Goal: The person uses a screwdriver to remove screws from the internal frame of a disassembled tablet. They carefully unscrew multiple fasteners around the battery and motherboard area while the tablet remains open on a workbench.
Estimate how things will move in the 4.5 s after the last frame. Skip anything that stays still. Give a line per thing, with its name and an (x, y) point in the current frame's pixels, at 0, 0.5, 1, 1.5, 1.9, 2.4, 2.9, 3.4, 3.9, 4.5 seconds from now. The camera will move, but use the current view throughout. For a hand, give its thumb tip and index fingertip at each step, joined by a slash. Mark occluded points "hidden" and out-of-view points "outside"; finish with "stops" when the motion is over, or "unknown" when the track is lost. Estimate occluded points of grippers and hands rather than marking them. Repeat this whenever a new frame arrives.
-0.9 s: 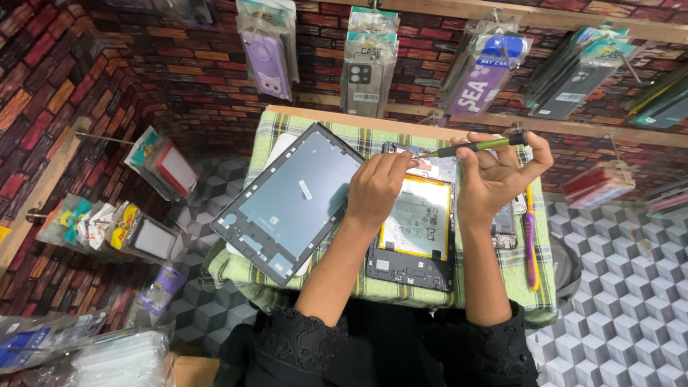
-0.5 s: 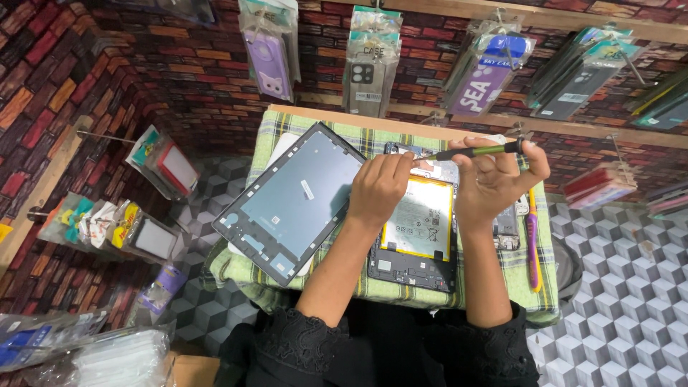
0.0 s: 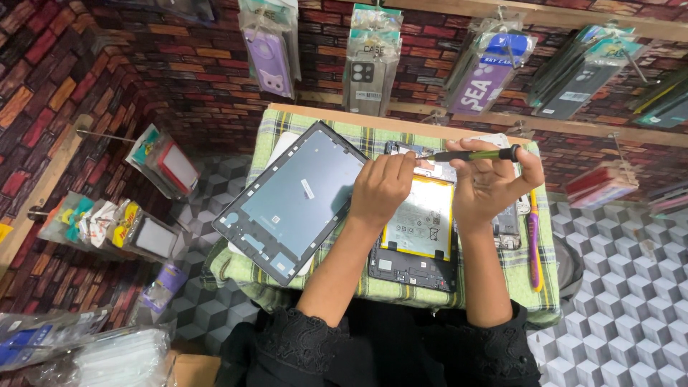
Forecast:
green and black precision screwdriver: (469, 155) (469, 154) (473, 144) (455, 119) (467, 127) (464, 129) (458, 131) stops
left hand: (409, 163)/(409, 154) (407, 171)/(411, 153) (400, 168)/(407, 154) (395, 175)/(401, 166) (392, 174)/(397, 149) stops
right hand: (457, 156)/(511, 151) (460, 155)/(515, 148) (464, 145)/(517, 137) (451, 121)/(482, 87) (465, 130)/(500, 102) (458, 131)/(493, 103) (455, 136)/(483, 105) (457, 133)/(478, 108) (455, 129)/(479, 101) (441, 138)/(485, 103)

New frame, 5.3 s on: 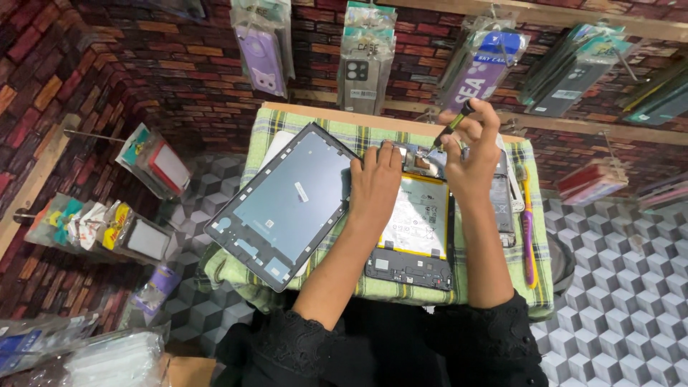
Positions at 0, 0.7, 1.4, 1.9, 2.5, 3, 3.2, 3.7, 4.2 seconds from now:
green and black precision screwdriver: (450, 127) (444, 125) (445, 126) (442, 128) (442, 127) (454, 126) (470, 125) (477, 127) (483, 127)
left hand: (387, 174)/(392, 149) (381, 171)/(387, 147) (380, 170)/(386, 147) (323, 163)/(333, 155) (334, 188)/(328, 190) (362, 172)/(357, 172) (410, 143)/(403, 138) (418, 142)/(410, 129) (423, 147)/(415, 134)
right hand: (442, 131)/(474, 100) (441, 127)/(465, 100) (441, 129)/(467, 102) (434, 129)/(466, 97) (433, 133)/(466, 101) (448, 122)/(491, 97) (462, 121)/(517, 96) (469, 120)/(537, 98) (476, 123)/(539, 107)

